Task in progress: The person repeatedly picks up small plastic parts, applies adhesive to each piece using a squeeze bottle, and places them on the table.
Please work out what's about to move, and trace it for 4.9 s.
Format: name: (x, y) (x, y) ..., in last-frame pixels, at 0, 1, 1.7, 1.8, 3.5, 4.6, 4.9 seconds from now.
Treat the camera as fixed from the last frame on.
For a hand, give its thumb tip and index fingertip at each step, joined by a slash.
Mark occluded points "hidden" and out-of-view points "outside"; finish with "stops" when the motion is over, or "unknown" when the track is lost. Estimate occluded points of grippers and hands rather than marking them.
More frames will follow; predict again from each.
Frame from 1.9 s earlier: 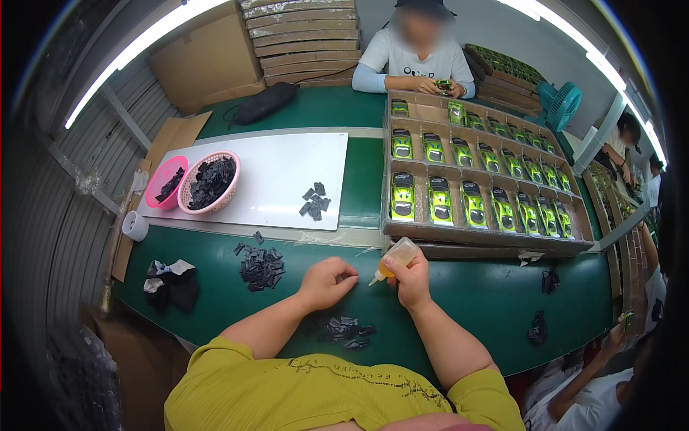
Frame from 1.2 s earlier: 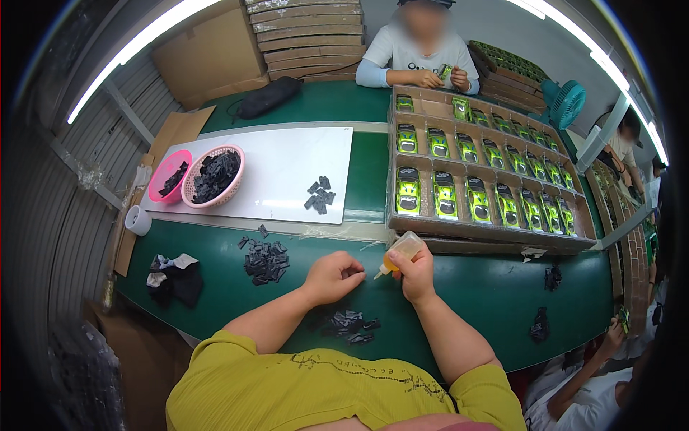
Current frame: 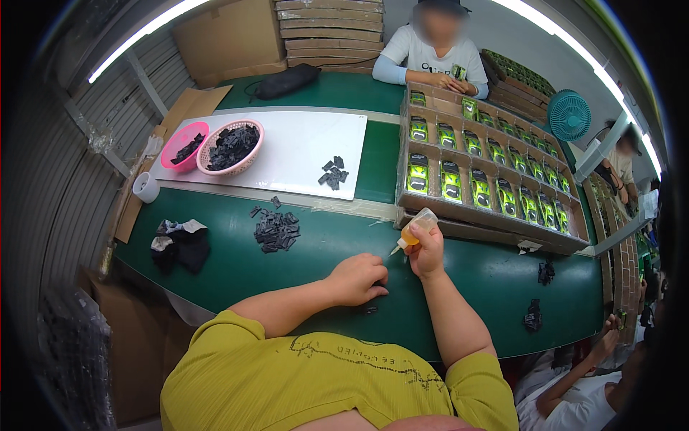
squeeze bottle of amber glue: (417, 230) (429, 221) (429, 223) (430, 224) (427, 235) (431, 228) (425, 235)
left hand: (383, 292)/(380, 282) (360, 255)/(356, 240) (199, 242)/(198, 240) (203, 243)/(201, 240) (382, 253)/(380, 248) (386, 252)/(390, 247) (384, 252)/(387, 248)
right hand: (413, 225)/(414, 222) (432, 217)/(428, 215) (431, 220)/(428, 215) (431, 220)/(428, 216) (430, 229)/(424, 226) (430, 224)/(428, 220) (418, 230)/(420, 228)

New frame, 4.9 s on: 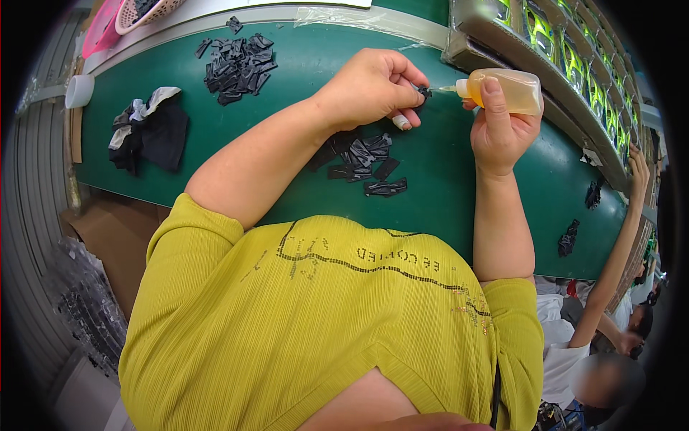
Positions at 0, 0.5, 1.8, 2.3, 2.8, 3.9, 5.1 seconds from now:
squeeze bottle of amber glue: (502, 92) (497, 88) (487, 91) (481, 88) (509, 83) (504, 80) (489, 84)
small black plastic part: (423, 94) (424, 94) hidden (422, 91) outside hidden hidden
small black plastic part: hidden hidden hidden hidden hidden (407, 81) (417, 93)
right hand: (492, 81)/(493, 76) (483, 81)/(493, 71) (473, 88)/(482, 73) (467, 87)/(477, 72) (510, 74)/(506, 67) (503, 73)/(499, 65) (475, 78)/(483, 69)

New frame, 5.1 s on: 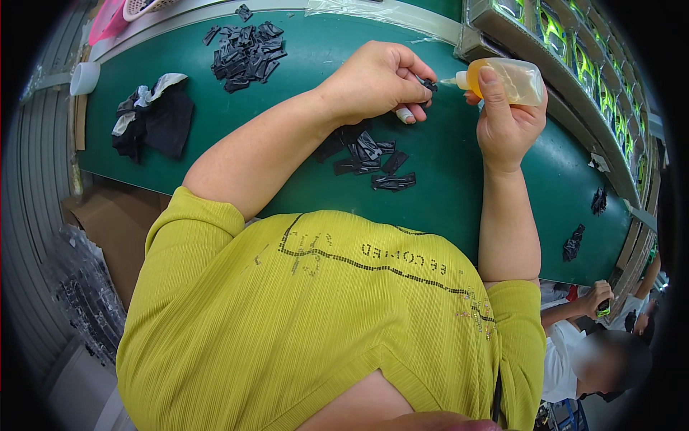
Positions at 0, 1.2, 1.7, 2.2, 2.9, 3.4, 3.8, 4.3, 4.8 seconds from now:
squeeze bottle of amber glue: (502, 82) (493, 86) (525, 81) (518, 77) (514, 77) (498, 80) (496, 79) (506, 82) (484, 86)
small black plastic part: hidden hidden hidden hidden (405, 134) (419, 90) (420, 91) (418, 92) hidden
right hand: (488, 76)/(495, 66) (475, 85)/(489, 65) (529, 75)/(523, 66) (516, 70)/(513, 63) (510, 70)/(506, 62) (485, 73)/(490, 63) (481, 73)/(486, 63) (497, 74)/(496, 67) (467, 85)/(476, 67)

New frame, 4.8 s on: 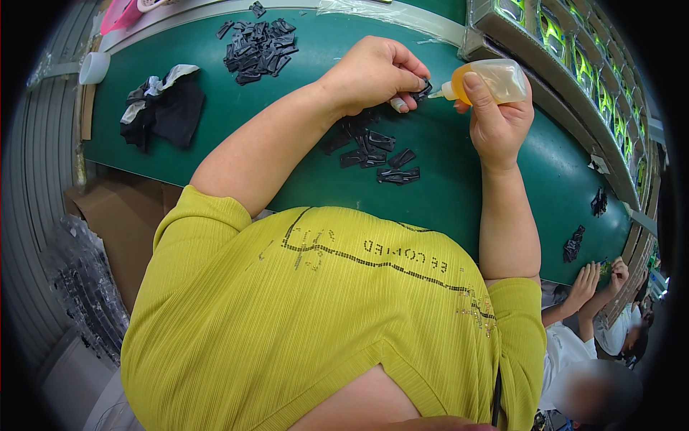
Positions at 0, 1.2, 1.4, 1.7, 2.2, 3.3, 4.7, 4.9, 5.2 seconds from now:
squeeze bottle of amber glue: (487, 83) (512, 75) (505, 76) (507, 76) hidden (510, 76) (504, 82) stops
small black plastic part: (257, 9) (257, 9) (257, 9) (257, 9) hidden (438, 81) (426, 86) stops
right hand: (470, 82)/(479, 66) (511, 65)/(509, 60) (501, 66)/(501, 61) (503, 69)/(502, 63) unknown

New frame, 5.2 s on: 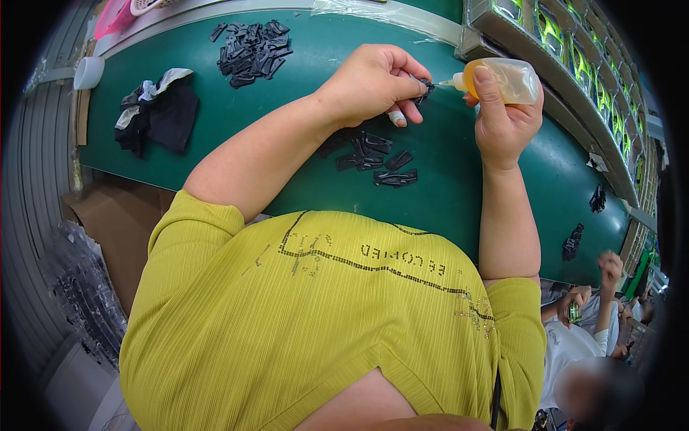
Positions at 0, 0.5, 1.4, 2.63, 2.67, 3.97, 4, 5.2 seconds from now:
squeeze bottle of amber glue: (497, 82) (494, 86) (512, 75) (508, 76) (509, 78) (495, 80) (496, 80) (481, 86)
small black plastic part: (424, 89) (423, 95) (419, 93) outside stops
small black plastic part: hidden hidden hidden (370, 69) (382, 75) (422, 91) stops
left hand: (427, 89)/(427, 81) (428, 87)/(427, 81) (425, 85)/(423, 80) (384, 48)/(366, 45) (399, 57)/(382, 54) (422, 85)/(422, 81) stops
right hand: (484, 75)/(496, 64) (479, 83)/(489, 68) (502, 71)/(502, 63) (505, 69)/(505, 64) (505, 69)/(505, 64) (479, 73)/(491, 65) (479, 73)/(491, 65) (464, 85)/(477, 69)

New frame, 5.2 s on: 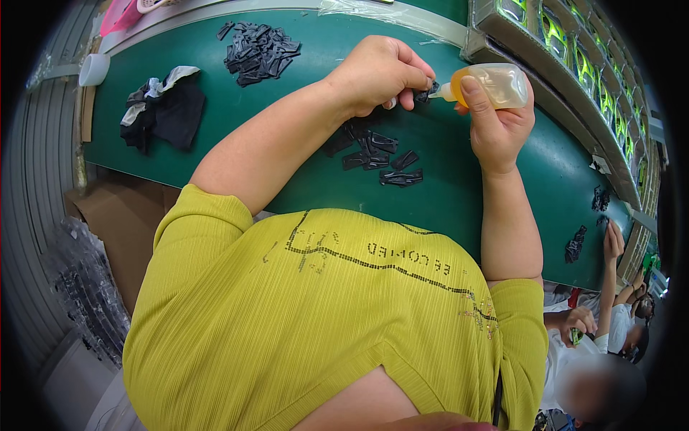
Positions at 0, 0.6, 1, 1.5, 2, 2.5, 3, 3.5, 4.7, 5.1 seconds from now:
squeeze bottle of amber glue: (487, 86) (515, 81) (518, 79) (516, 79) (517, 79) (513, 84) (506, 80) (516, 85) (523, 81) (515, 76)
small black plastic part: (426, 93) outside outside stops
small black plastic part: hidden hidden hidden (340, 32) (422, 74) (426, 84) (428, 86) (427, 89) (420, 75) outside
left hand: (431, 84)/(429, 80) outside outside (336, 45)/(329, 39) (424, 86)/(434, 66) (428, 82)/(430, 73) (429, 82)/(431, 76) (431, 81)/(430, 76) (423, 65)/(423, 61) outside
right hand: (470, 85)/(483, 69) (512, 72)/(510, 67) (515, 70)/(513, 65) (513, 71)/(512, 66) (515, 72)/(512, 66) (506, 73)/(504, 69) (492, 72)/(502, 65) (507, 75)/(507, 70) (523, 74)/(521, 66) (514, 67)/(511, 62)

